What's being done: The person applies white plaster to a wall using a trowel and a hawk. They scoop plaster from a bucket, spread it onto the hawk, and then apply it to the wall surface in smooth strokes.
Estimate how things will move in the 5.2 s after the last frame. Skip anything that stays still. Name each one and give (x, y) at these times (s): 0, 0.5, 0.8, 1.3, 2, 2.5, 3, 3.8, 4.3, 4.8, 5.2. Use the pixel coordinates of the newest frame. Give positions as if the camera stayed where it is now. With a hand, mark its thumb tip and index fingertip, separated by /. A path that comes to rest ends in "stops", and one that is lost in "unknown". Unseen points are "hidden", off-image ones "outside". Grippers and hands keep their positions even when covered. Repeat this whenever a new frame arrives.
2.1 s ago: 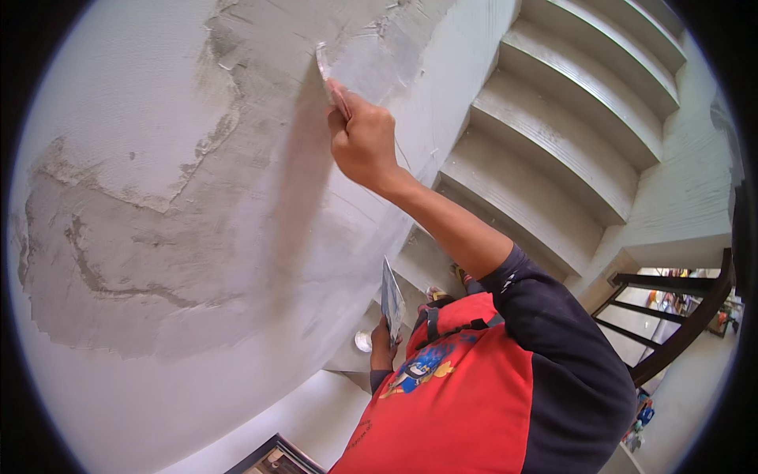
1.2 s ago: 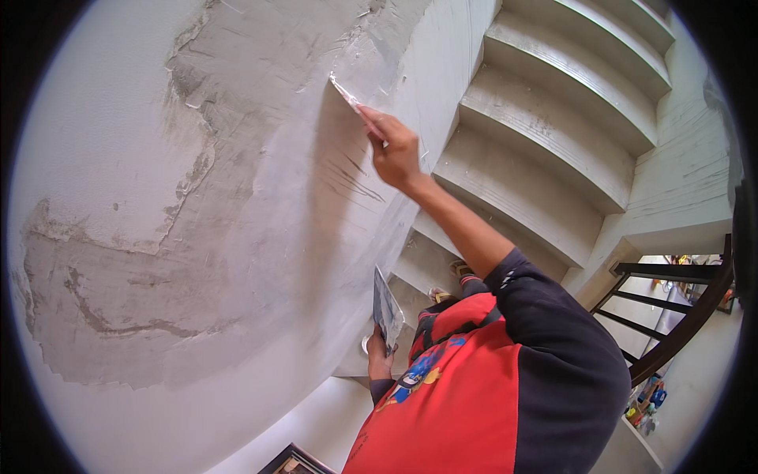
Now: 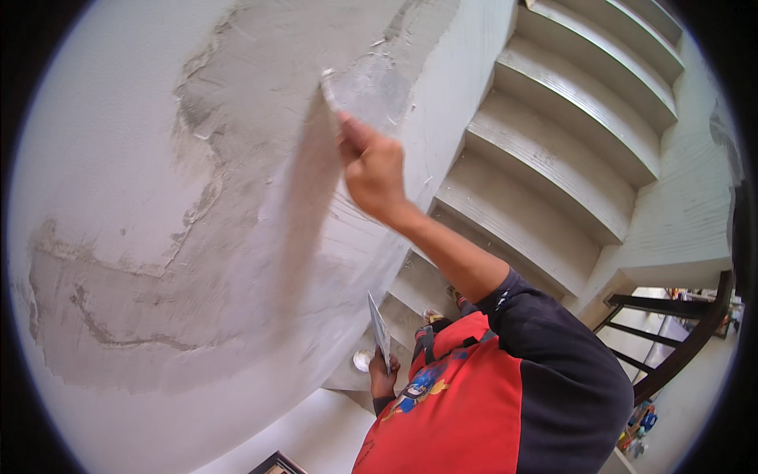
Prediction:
red plastic plaster scraper: (336, 109) (359, 87) (288, 165) (370, 102) (294, 181) (345, 145) (363, 148) (368, 121) (377, 112) (304, 207) (469, 219)
blue plaster board (hawk): (379, 329) (375, 336) (383, 327) (379, 329) (379, 341) (370, 335) (370, 339) (367, 345) (372, 343) (385, 329) (386, 342)
left hand: (375, 345)/(385, 351) (367, 352)/(377, 358) (374, 345)/(385, 353) (369, 343)/(382, 350) (371, 356)/(382, 360) (360, 352)/(373, 357) (359, 352)/(370, 356) (359, 360)/(369, 363) (363, 358)/(375, 361) (370, 347)/(383, 344) (387, 361)/(381, 357)
right hand: (346, 137)/(342, 122) (361, 112)/(354, 96) (315, 181)/(306, 161) (366, 115)/(361, 111) (285, 205)/(286, 173) (345, 144)/(341, 144) (364, 140)/(358, 145) (365, 126)/(361, 123) (379, 116)/(373, 112) (335, 226)/(321, 209) (484, 203)/(480, 204)

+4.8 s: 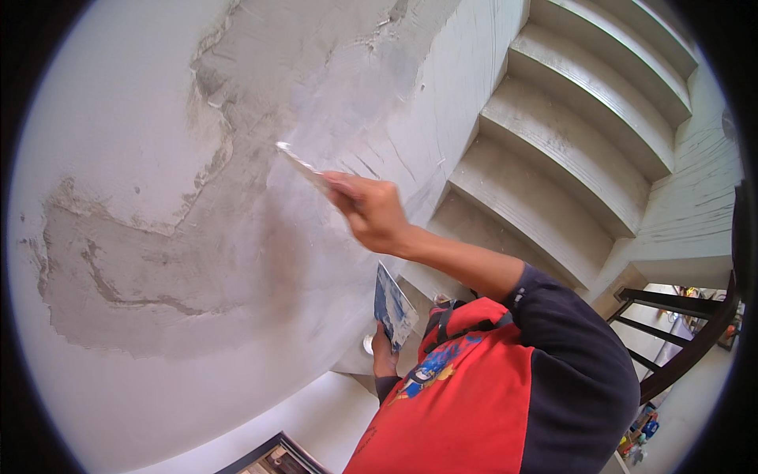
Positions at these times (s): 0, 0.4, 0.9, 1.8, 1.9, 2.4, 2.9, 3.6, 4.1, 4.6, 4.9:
red plastic plaster scraper: (310, 173) (480, 197) (441, 248) (347, 289) (348, 289) (324, 265) (330, 262) (337, 274) (327, 263) (332, 252) (321, 264)
blue plaster board (hawk): (393, 307) (394, 320) (420, 323) (383, 309) (382, 310) (362, 316) (361, 326) (367, 323) (365, 326) (367, 327) (364, 320)
left hand: (378, 324)/(391, 322) (393, 339)/(388, 335) (406, 346)/(410, 338) (385, 339)/(388, 330) (385, 341)/(387, 331) (370, 347)/(371, 335) (377, 352)/(376, 341) (387, 348)/(383, 339) (388, 349)/(383, 340) (387, 350)/(381, 341) (382, 346)/(376, 338)
right hand: (340, 192)/(326, 175) (495, 181)/(491, 183) (441, 225)/(441, 227) (357, 273)/(348, 282) (357, 272)/(348, 282) (330, 252)/(324, 257) (332, 249)/(329, 253) (336, 262)/(334, 270) (332, 248)/(330, 252) (330, 238)/(332, 241) (314, 244)/(316, 249)

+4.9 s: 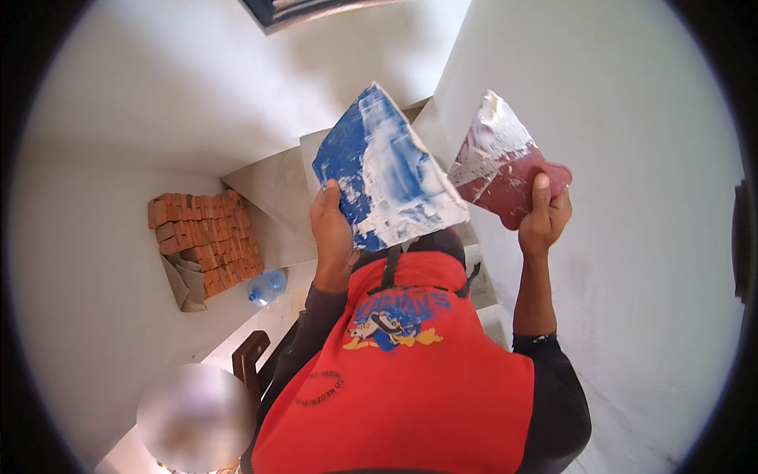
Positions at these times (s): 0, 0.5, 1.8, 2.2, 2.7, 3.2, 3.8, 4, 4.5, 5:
red plastic plaster scraper: (505, 164) (491, 196) (474, 255) (417, 203) (409, 200) (402, 170) (407, 168) (410, 169) (425, 177) (422, 203)
blue plaster board (hawk): (385, 172) (377, 159) (384, 157) (366, 186) (381, 187) (384, 164) (393, 169) (396, 171) (411, 180) (410, 202)
putty knife with black and red handle: (396, 116) (396, 116) (396, 116) (396, 116) (396, 116) (396, 116) (425, 224) (424, 223) (416, 221) (406, 243)
left hand: (331, 182)/(349, 176) (322, 185)/(345, 183) (357, 150)/(379, 160) (346, 178)/(368, 183) (358, 181)/(369, 181) (370, 158)/(378, 155) (385, 170)/(396, 169) (390, 174)/(399, 175) (405, 180)/(414, 184) (401, 198)/(412, 202)
right hand: (541, 178)/(530, 170) (518, 209)/(508, 198) (491, 274)/(488, 266) (423, 230)/(424, 222) (383, 227)/(388, 217) (431, 240)/(436, 244) (428, 225)/(442, 226) (421, 228)/(430, 225) (409, 230)/(412, 223) (402, 250)/(410, 246)

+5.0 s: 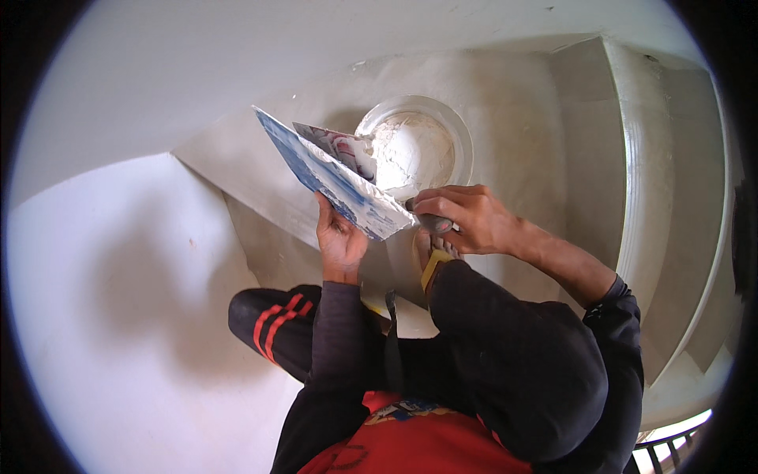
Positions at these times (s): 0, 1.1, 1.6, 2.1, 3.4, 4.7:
red plastic plaster scraper: (341, 149) (344, 150) (317, 133) (317, 128) (326, 134) (332, 138)
blue plaster board (hawk): (332, 178) (307, 174) (307, 168) (312, 167) (319, 174) (324, 176)
putty knife with black and red handle: (420, 211) (316, 295) (241, 320) (198, 330) (236, 294) (284, 294)
left hand: (316, 196)/(334, 173) (281, 194)/(298, 170) (290, 186)/(306, 160) (292, 186)/(304, 161) (298, 187)/(311, 163) (297, 189)/(311, 166)
right hand: (433, 227)/(424, 206) (421, 276)/(396, 270) (435, 251)/(414, 243) (411, 211)/(426, 185) (433, 225)/(461, 205) (444, 280)/(423, 262)

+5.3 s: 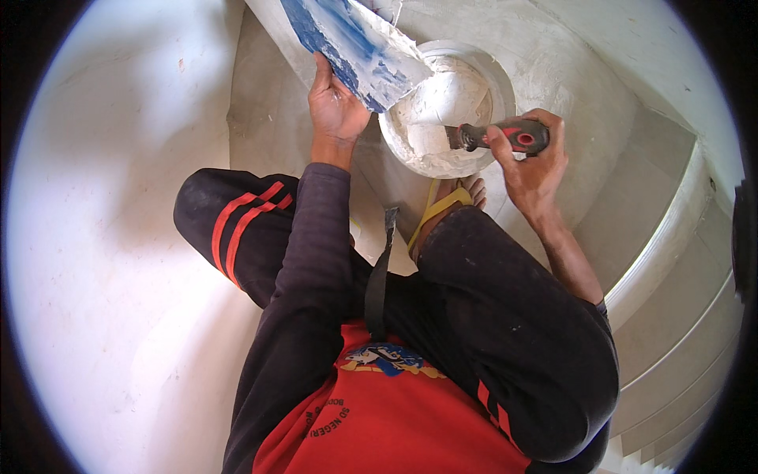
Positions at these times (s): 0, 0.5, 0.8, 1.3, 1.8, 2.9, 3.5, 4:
red plastic plaster scraper: (386, 8) (388, 8) (391, 8) (387, 9) (386, 8) (399, 11) (423, 18) (447, 26)
blue plaster board (hawk): (355, 47) (359, 48) (362, 46) (358, 46) (356, 45) (368, 49) (380, 60) (397, 64)
putty knife with black and red handle: (471, 137) (498, 149) (498, 141) (506, 144) (474, 132) (498, 139) (492, 167) (498, 162)
left hand: (315, 55)/(343, 32) (316, 54)/(344, 31) (318, 52)/(346, 30) (318, 53)/(346, 29) (316, 54)/(344, 30) (324, 53)/(356, 33) (332, 57)/(365, 38) (339, 57)/(370, 39)
right hand: (494, 131)/(525, 115) (521, 160)/(548, 135) (520, 142)/(541, 120) (531, 143)/(553, 124) (497, 128)/(525, 119) (507, 171)/(516, 159) (499, 196)/(499, 180) (502, 174)/(517, 159)

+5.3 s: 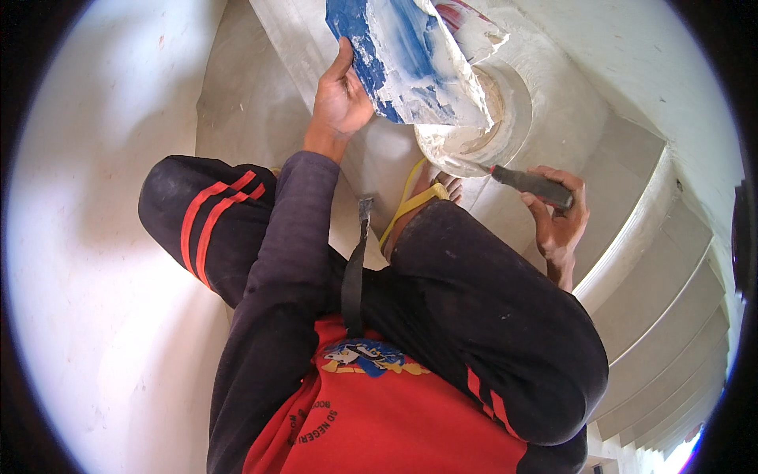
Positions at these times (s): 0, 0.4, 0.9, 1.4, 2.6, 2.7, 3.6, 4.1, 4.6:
red plastic plaster scraper: (471, 30) (472, 27) (452, 26) hidden (504, 99) (507, 101) (493, 74) (514, 77) (529, 94)
blue plaster board (hawk): (405, 59) (406, 55) (393, 55) hidden (431, 87) (434, 90) (434, 79) (453, 86) (462, 92)
putty knife with black and red handle: (502, 174) (479, 148) (487, 130) (490, 147) (509, 173) (511, 172) (529, 145) (518, 163) (530, 167)
right hand: (521, 191)/(544, 170) (494, 164)/(515, 141) (515, 128)/(539, 123) (513, 153)/(539, 151) (520, 179)/(542, 168) (522, 177)/(543, 166) (562, 139)/(567, 135) (543, 161)/(554, 152) (560, 155)/(558, 148)

